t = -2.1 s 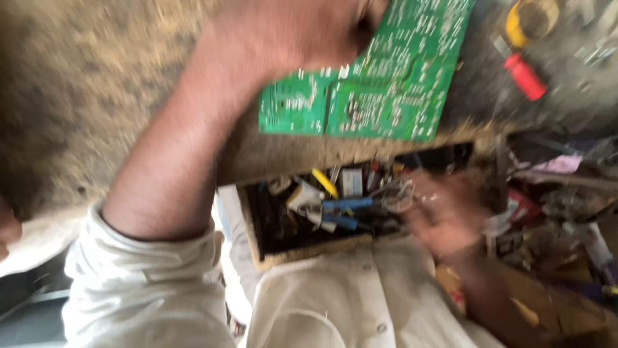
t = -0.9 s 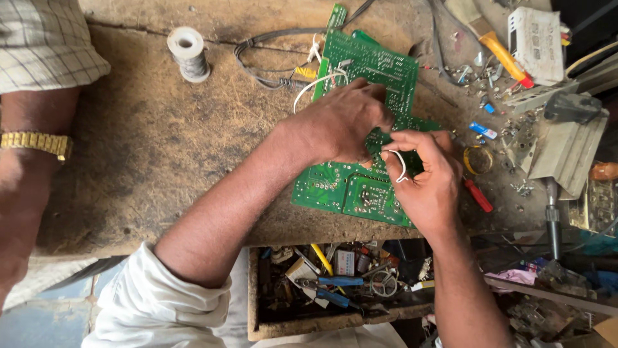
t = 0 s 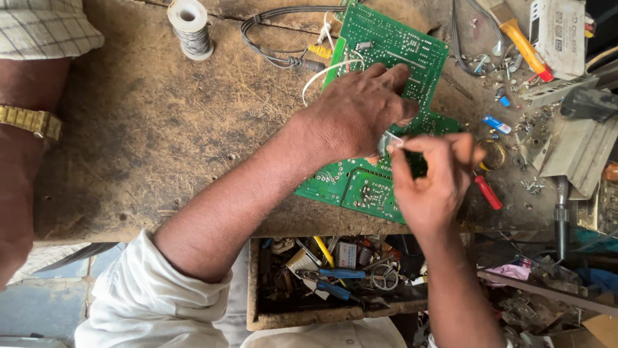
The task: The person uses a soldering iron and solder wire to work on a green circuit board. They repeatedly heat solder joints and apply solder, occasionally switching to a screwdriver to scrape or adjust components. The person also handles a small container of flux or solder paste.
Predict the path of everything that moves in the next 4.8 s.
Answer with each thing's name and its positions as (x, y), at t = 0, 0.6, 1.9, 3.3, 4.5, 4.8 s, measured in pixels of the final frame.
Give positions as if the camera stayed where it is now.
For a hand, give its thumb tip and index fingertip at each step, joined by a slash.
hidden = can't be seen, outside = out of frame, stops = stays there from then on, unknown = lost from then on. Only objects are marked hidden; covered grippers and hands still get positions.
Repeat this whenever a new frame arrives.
green circuit board: (379, 118) (383, 120) (383, 124) (388, 113) (379, 135) (373, 135)
short white wire piece: (390, 140) (485, 212) hidden hidden hidden hidden
left hand: (371, 163)/(415, 124) (369, 168)/(406, 127) (389, 145)/(416, 103) (385, 1)/outside (365, 9)/(321, 22) (362, 16)/(313, 34)
right hand: (394, 149)/(407, 147) (459, 204)/(477, 194) (392, 251)/(390, 239) (439, 156)/(471, 132) (520, 180)/(559, 169) (492, 206)/(508, 199)

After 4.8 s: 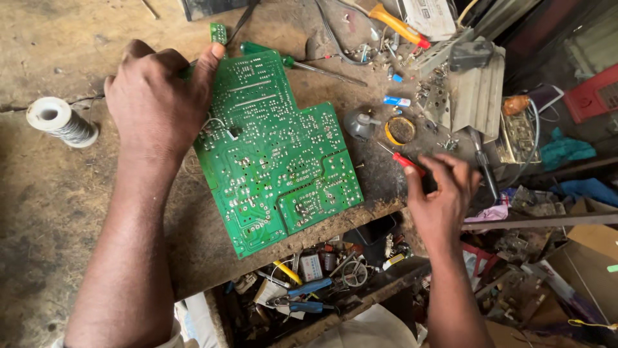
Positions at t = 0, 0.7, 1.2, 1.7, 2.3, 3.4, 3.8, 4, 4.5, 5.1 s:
green circuit board: (270, 153) (271, 156) (283, 150) (274, 159) stops
small red screwdriver: (404, 161) (444, 126) (430, 129) (389, 127) (417, 132) (348, 147) (358, 155) (349, 156) (345, 153) (437, 150)
round yellow flux tin: (400, 130) (400, 130) (410, 126) (353, 120) (300, 121) (314, 143) (317, 146) (317, 148) (315, 152) (320, 144)
left hand: (218, 58)/(186, 84) (228, 63)/(183, 77) (241, 68)/(189, 79) (277, 101)/(280, 74) (306, 150)/(319, 97) (310, 172)/(338, 121) (314, 177)/(342, 124) (315, 179)/(344, 126) (312, 181)/(342, 129) (316, 172)/(339, 122)
right hand: (412, 170)/(422, 159) (423, 131)/(442, 115) (398, 135)/(426, 116) (345, 138)/(376, 102) (410, 130)/(418, 116) (353, 159)/(362, 143) (360, 164)/(371, 148) (353, 165)/(363, 151) (352, 160)/(359, 144) (440, 148)/(455, 139)

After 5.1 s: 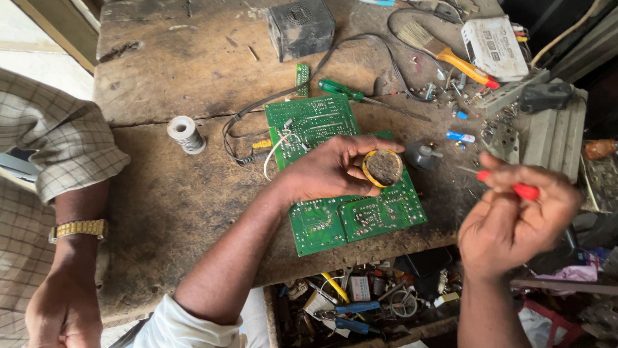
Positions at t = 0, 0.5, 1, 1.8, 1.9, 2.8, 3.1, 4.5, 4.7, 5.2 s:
green circuit board: (340, 174) (340, 174) (340, 174) (342, 167) (338, 164) (334, 169) (334, 168) (330, 163) stops
small red screwdriver: (502, 182) (441, 171) hidden hidden hidden (512, 171) (448, 195) (369, 194) stops
round yellow flux tin: (382, 167) (402, 153) (404, 174) (378, 183) (383, 179) (439, 176) stops
left hand: (376, 193)/(402, 149) (400, 184)/(415, 141) (393, 169)/(402, 158) (314, 105)/(308, 91) (305, 98)/(290, 83) (307, 95)/(285, 90) (311, 93)/(286, 85) stops
right hand: (505, 181)/(523, 172) (391, 174)/(405, 147) (436, 172)/(444, 161) (378, 197)/(376, 148) (379, 197)/(376, 146) (485, 175)/(483, 150) (444, 187)/(456, 168) (365, 202)/(364, 193) stops

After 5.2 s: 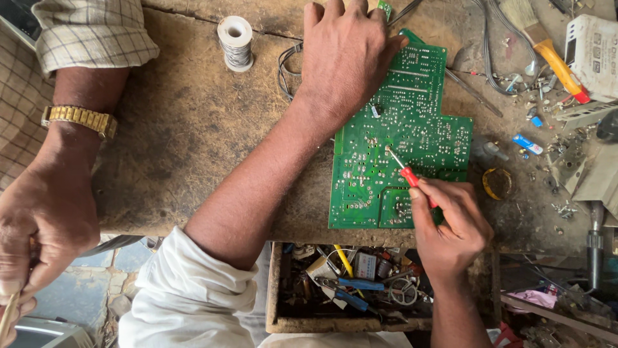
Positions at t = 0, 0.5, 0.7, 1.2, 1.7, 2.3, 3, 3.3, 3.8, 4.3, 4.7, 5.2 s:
green circuit board: (402, 135) (402, 136) (401, 136) (402, 136) (397, 141) (387, 148) (402, 140) (402, 139) (398, 135) stops
small red screwdriver: (411, 178) (412, 179) (414, 183) (418, 175) (468, 193) (521, 223) (526, 221) (526, 221) hidden hidden hidden hidden
soldering iron: (596, 238) (596, 238) (596, 238) (596, 238) (596, 238) (596, 238) outside outside (491, 206) (481, 198) stops
left hand: (405, 42)/(375, 22) (406, 42)/(375, 23) (407, 41)/(375, 23) (407, 42)/(376, 21) (400, 42)/(360, 46) (373, 55)/(343, 45) (407, 31)/(373, 25) (410, 28)/(374, 22) (412, 24)/(370, 37) (412, 26)/(371, 37) stops
right hand: (417, 187)/(425, 181) (417, 190)/(424, 181) (421, 190)/(427, 182) (429, 183)/(433, 173) (482, 208)/(492, 202) (538, 235)/(551, 230) outside outside (515, 220)/(529, 217) (497, 210)/(512, 206) (499, 210)/(512, 207) (499, 207)/(512, 198)

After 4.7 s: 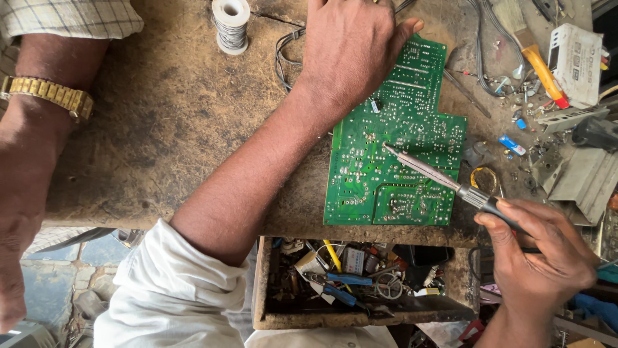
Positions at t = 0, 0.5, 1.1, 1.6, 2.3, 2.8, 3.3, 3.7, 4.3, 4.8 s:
soldering iron: (474, 197) (472, 197) (469, 194) (469, 193) (469, 194) (468, 193) (463, 195) (461, 195) (460, 200) (465, 198)
left hand: (421, 25)/(378, 28) (422, 26)/(380, 28) (422, 26)/(379, 29) (421, 33)/(381, 19) (395, 85)/(381, 38) (396, 85)/(381, 39) (409, 70)/(382, 32) stops
right hand: (491, 209)/(503, 208) (491, 207)/(503, 199) (488, 205)/(489, 199) (488, 204)/(489, 198) (489, 203)/(489, 197) (492, 199)/(485, 196) (486, 201)/(484, 192) (483, 205)/(481, 195) (482, 211)/(481, 201) (483, 213)/(489, 207)

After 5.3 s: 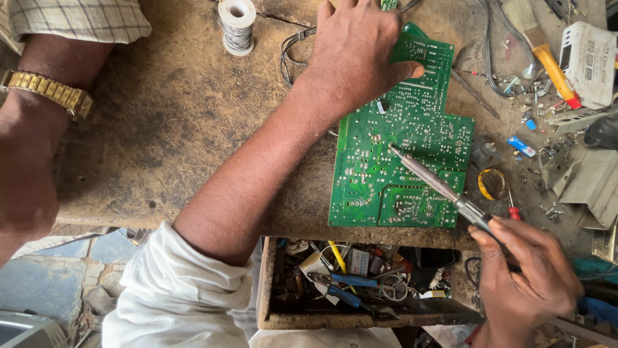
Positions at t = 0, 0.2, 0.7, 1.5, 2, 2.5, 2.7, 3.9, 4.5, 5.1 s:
soldering iron: (469, 210) (467, 211) (462, 216) (464, 219) (458, 221) (453, 223) (452, 224) (458, 226) (460, 223) (463, 225)
right hand: (484, 228)/(498, 224) (481, 231)/(495, 227) (476, 235)/(485, 232) (470, 237)/(482, 237) (462, 237)/(477, 237) (459, 240)/(464, 239) (459, 241)/(461, 242) (457, 242)/(471, 243) (464, 239)/(482, 240) (466, 244)/(483, 243)

